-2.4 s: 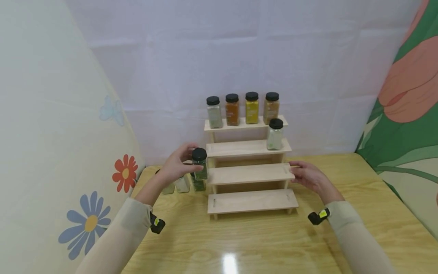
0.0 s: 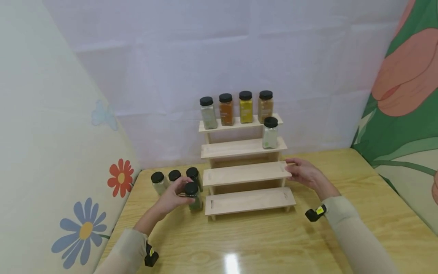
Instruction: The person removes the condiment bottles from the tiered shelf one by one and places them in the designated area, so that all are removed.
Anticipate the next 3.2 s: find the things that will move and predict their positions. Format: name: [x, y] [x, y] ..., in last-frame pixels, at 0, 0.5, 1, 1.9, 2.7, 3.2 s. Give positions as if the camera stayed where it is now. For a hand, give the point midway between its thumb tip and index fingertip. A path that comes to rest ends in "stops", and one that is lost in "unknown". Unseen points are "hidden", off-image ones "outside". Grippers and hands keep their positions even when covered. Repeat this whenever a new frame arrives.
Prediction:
left hand: [181, 190] [182, 192] [181, 192] [200, 156] [224, 138] [235, 132]

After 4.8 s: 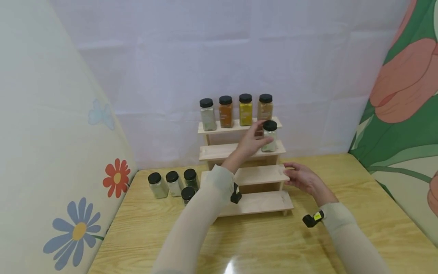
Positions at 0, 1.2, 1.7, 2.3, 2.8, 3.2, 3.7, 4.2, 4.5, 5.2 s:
white seasoning jar with black lid: [269, 136] [250, 142] [233, 148] [215, 160] [198, 166] [186, 170] [176, 178] [170, 181] [168, 183] [165, 189]
left hand: [255, 129] [238, 133] [221, 140] [204, 153] [185, 158] [173, 163] [163, 171] [157, 174] [154, 176] [152, 183]

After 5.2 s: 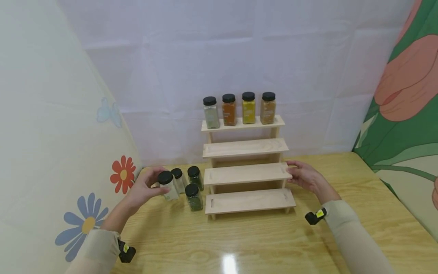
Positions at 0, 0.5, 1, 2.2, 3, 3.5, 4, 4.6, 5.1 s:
white seasoning jar with black lid: [168, 186] [171, 191] [173, 193] [177, 197] stops
left hand: [156, 180] [158, 183] [161, 187] [164, 191] [164, 192] [163, 182] [169, 154] [178, 126] [188, 110]

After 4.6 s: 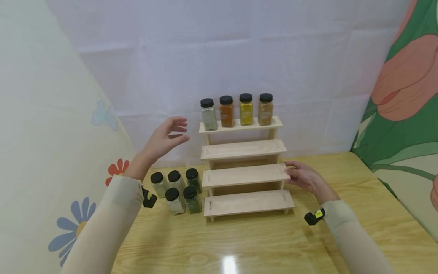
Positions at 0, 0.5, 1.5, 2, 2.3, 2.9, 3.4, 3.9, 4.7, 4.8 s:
pale gray seasoning jar with black lid: [209, 114] [209, 114] [209, 115] [209, 115] [207, 115] [196, 120] [193, 129] [182, 140] [165, 153] [162, 155]
left hand: [175, 128] [185, 112] [195, 106] [196, 107] [193, 106] [185, 112] [182, 121] [170, 132] [152, 146] [150, 148]

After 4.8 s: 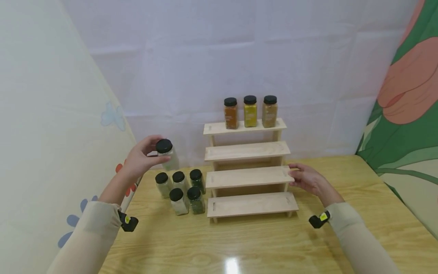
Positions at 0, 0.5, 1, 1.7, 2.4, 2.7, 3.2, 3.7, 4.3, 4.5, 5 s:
pale gray seasoning jar with black lid: [168, 155] [162, 165] [157, 171] [154, 179] [154, 188] [154, 192] [154, 196] [155, 198] [156, 201] stops
left hand: [156, 148] [149, 157] [143, 163] [140, 173] [141, 182] [141, 185] [142, 188] [142, 191] [144, 194] stops

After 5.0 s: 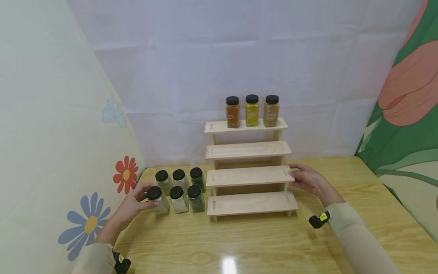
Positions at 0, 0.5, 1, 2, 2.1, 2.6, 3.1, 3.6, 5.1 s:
left hand: [145, 193] [146, 193] [147, 194] [147, 187] [147, 183] [159, 159] [175, 133] [190, 118] [215, 104]

